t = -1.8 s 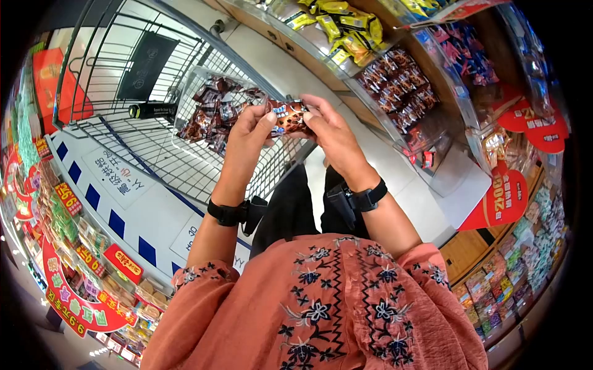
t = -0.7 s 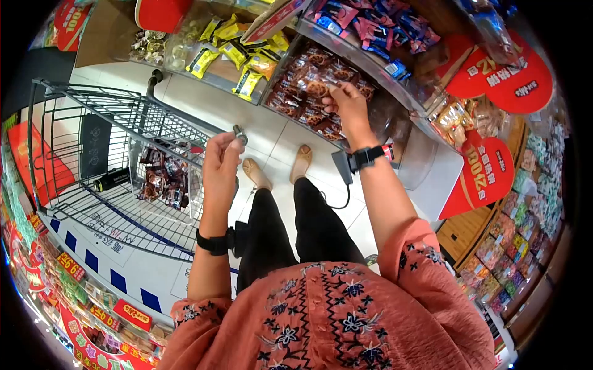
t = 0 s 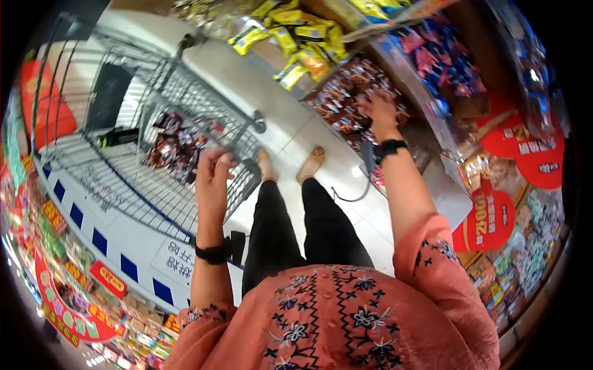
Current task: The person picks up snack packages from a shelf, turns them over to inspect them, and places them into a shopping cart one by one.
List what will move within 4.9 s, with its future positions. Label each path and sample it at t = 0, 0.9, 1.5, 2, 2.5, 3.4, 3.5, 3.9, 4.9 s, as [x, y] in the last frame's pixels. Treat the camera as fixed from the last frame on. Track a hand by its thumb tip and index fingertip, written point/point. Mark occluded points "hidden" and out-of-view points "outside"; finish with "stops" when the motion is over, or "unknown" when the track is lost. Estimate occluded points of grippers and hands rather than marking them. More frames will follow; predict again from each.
brown cookie packet: hidden hidden [160, 146] [161, 157] [214, 164] [315, 134] [331, 133] [346, 136] [347, 121]
left hand: [226, 157]/[226, 150] [175, 146]/[157, 143] [169, 149]/[162, 147] [154, 169]/[156, 154] [189, 157]/[203, 152] [303, 149]/[301, 137] [341, 165]/[344, 151] [319, 132]/[315, 125] [340, 133]/[337, 131]
right hand: [372, 93]/[374, 91] [204, 178]/[203, 179] [199, 173]/[199, 174] [187, 157]/[194, 146] [234, 153]/[237, 151] [333, 138]/[318, 135] [354, 133]/[333, 130] [364, 132]/[345, 126] [360, 124]/[354, 120]

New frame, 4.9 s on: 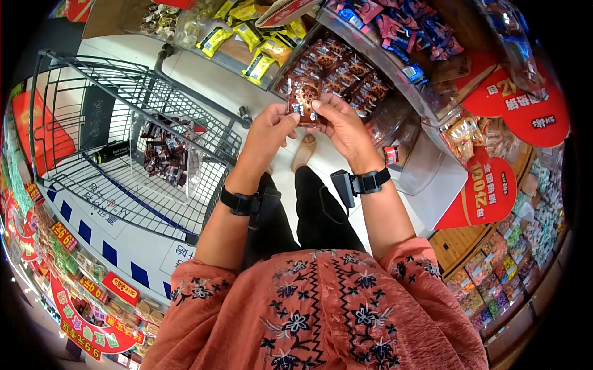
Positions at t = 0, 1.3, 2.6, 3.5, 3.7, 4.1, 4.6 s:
brown cookie packet: [304, 102] [326, 73] hidden hidden hidden hidden hidden
brown cookie packet: hidden hidden [153, 150] [166, 171] [186, 165] [216, 153] [278, 127]
left hand: [297, 115]/[297, 113] [201, 132]/[199, 122] [163, 155]/[155, 155] [147, 172]/[155, 165] [160, 161]/[169, 157] [185, 144]/[193, 144] [235, 127]/[234, 122]
right hand: [317, 102]/[313, 99] [328, 69]/[328, 66] [177, 173]/[177, 170] [179, 157]/[181, 159] [204, 153]/[206, 156] [238, 149]/[239, 150] [298, 124]/[294, 115]

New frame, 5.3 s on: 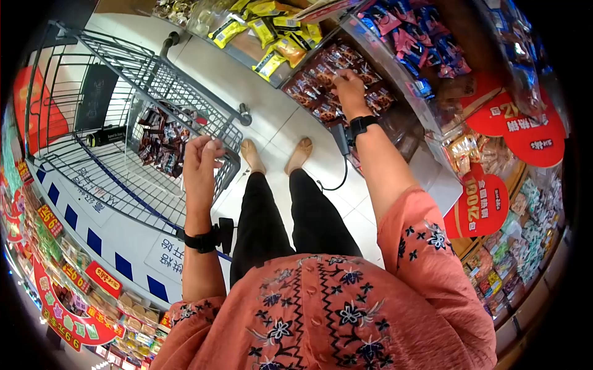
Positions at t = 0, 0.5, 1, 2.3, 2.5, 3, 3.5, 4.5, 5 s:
brown cookie packet: hidden hidden hidden [149, 150] [170, 152] [220, 140] [264, 117] [318, 78] hidden
left hand: [210, 143]/[211, 138] [161, 150]/[163, 147] [180, 152]/[176, 153] [136, 161]/[145, 164] [153, 158]/[165, 163] [195, 142]/[204, 144] [249, 131]/[252, 127] [181, 154]/[186, 149] [146, 161]/[149, 158]
right hand: [334, 75]/[334, 72] [335, 81]/[339, 78] [220, 140]/[218, 139] [167, 147]/[172, 139] [178, 142]/[182, 140] [244, 128]/[239, 132] [282, 122]/[278, 122] [320, 83]/[325, 71] [317, 88]/[321, 83]

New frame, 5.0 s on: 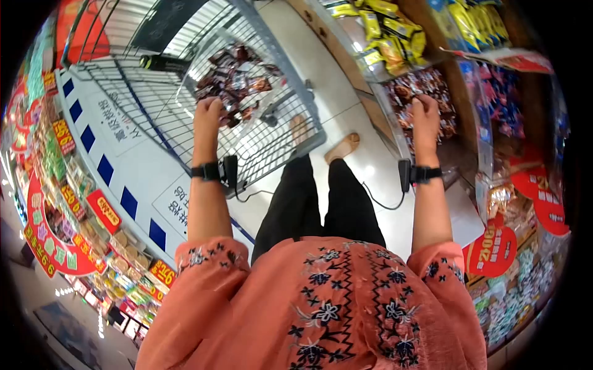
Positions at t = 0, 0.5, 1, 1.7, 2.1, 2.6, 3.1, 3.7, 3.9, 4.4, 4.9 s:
brown cookie packet: hidden hidden [218, 90] [313, 98] [350, 108] [388, 115] [423, 117] [406, 101] [402, 98] hidden hidden
left hand: [220, 99]/[219, 98] [233, 112]/[223, 97] [211, 84]/[225, 85] [284, 88]/[311, 97] [325, 98]/[334, 107] [370, 110]/[373, 114] [389, 129]/[385, 126] [345, 119]/[343, 117] [329, 117]/[328, 115] [227, 90]/[227, 91] [258, 87]/[256, 76]
right hand: [416, 100]/[417, 96] [328, 103]/[324, 96] [290, 97]/[288, 92] [343, 99]/[337, 100] [380, 117]/[374, 115] [411, 131]/[397, 127] [430, 128]/[425, 123] [406, 104]/[409, 97] [401, 102]/[404, 98] [386, 108]/[380, 102] [299, 105]/[294, 102]

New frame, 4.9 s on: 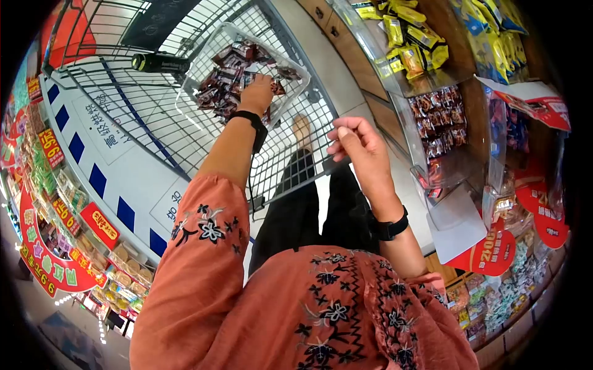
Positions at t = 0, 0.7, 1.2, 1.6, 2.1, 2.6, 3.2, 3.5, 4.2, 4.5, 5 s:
brown cookie packet: hidden [257, 88] [337, 135] [404, 149] [437, 157] [466, 144] [454, 123] hidden hidden hidden hidden
left hand: [270, 91]/[267, 79] [265, 96]/[255, 89] [327, 127]/[327, 114] [390, 128]/[384, 132] [430, 134]/[424, 138] [442, 138]/[435, 134] [402, 137]/[398, 136] [382, 129]/[377, 126] [264, 75]/[258, 65] [270, 74]/[260, 66] [258, 79]/[248, 80]
right hand: [343, 130]/[335, 124] [329, 118]/[321, 113] [363, 119]/[350, 110] [429, 141]/[415, 138] [455, 157]/[446, 155] [473, 151]/[471, 151] [458, 126]/[458, 127] [455, 128]/[456, 128] [396, 140]/[386, 135] [358, 133]/[348, 128] [333, 122]/[323, 114]

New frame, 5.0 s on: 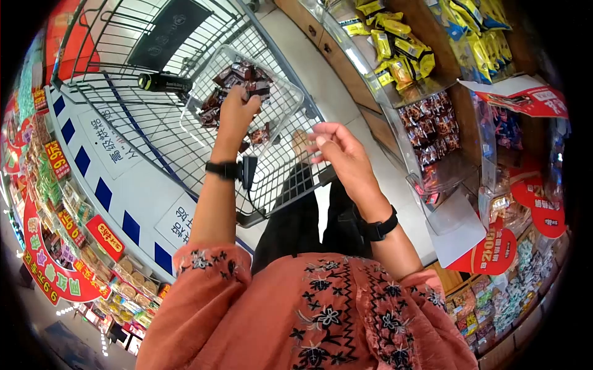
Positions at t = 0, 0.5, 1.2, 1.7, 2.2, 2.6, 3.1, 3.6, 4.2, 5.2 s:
brown cookie packet: [255, 90] [339, 145] [405, 169] [420, 167] [429, 176] [450, 154] [438, 134] hidden hidden hidden
left hand: [256, 99]/[246, 101] [324, 163]/[317, 147] [391, 158]/[383, 163] [416, 155]/[406, 156] [429, 183]/[428, 174] [430, 154]/[432, 134] [385, 147]/[378, 131] [268, 116]/[262, 111] [267, 137]/[256, 125] [262, 113]/[273, 120]
right hand: [322, 136]/[314, 129] [355, 143]/[341, 127] [420, 168]/[406, 152] [432, 173]/[424, 159] [432, 180]/[434, 161] [454, 159]/[451, 155] [442, 137]/[442, 136] [441, 146]/[439, 143] [361, 151]/[351, 149] [335, 159]/[331, 148]

